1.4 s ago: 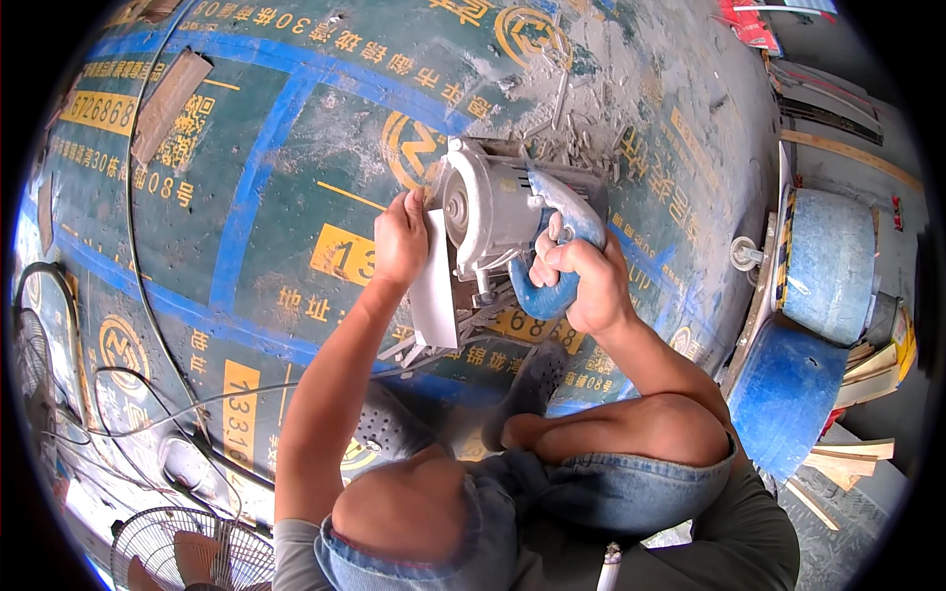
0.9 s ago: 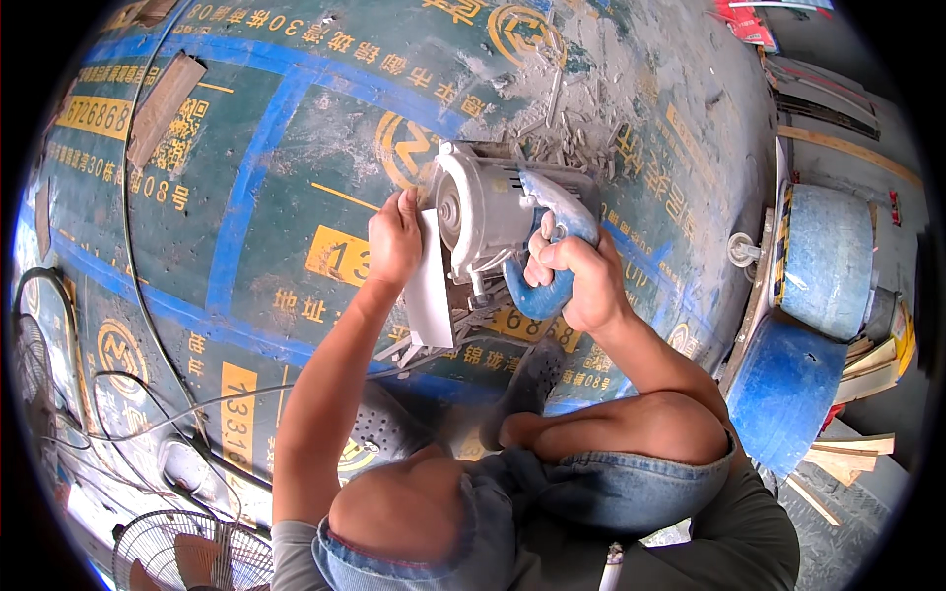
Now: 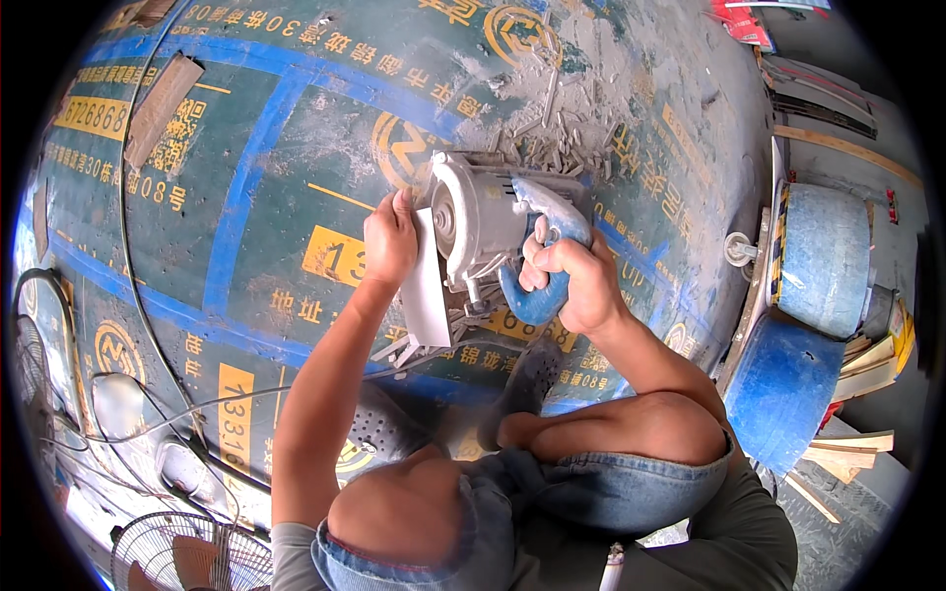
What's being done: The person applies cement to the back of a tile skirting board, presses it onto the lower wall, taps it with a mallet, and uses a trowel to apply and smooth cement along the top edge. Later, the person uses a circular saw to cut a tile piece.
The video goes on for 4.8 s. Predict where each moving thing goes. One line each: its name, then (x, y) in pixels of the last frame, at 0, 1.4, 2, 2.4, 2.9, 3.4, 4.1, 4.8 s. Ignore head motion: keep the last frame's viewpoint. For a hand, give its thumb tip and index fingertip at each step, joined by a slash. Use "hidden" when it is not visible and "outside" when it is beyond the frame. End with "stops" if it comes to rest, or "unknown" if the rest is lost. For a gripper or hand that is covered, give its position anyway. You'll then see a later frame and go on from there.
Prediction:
circular saw with blue handle: (504, 230) (503, 237) (503, 244) (505, 249) (505, 255) stops
right hand: (544, 257)/(540, 237) (545, 260)/(540, 240) (549, 270)/(541, 247) (549, 274)/(542, 252) (548, 279)/(540, 257) (547, 289)/(539, 267) stops

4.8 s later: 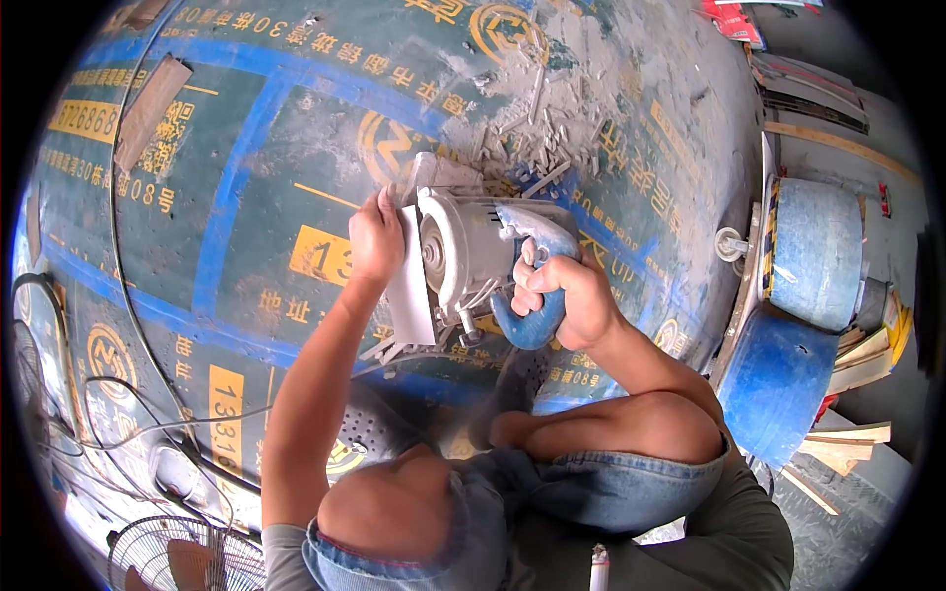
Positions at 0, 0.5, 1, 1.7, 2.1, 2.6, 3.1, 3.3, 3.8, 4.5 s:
circular saw with blue handle: (489, 256) (488, 256) (488, 257) (488, 264) (490, 272) (492, 280) (492, 285) (492, 287) (492, 293) (496, 303)
right hand: (537, 279)/(529, 259) (535, 281)/(528, 260) (537, 282)/(529, 263) (537, 290)/(529, 269) (540, 296)/(529, 276) (540, 305)/(532, 288) (538, 309)/(531, 292) (539, 310)/(532, 294) (540, 317)/(531, 299) (545, 327)/(536, 309)

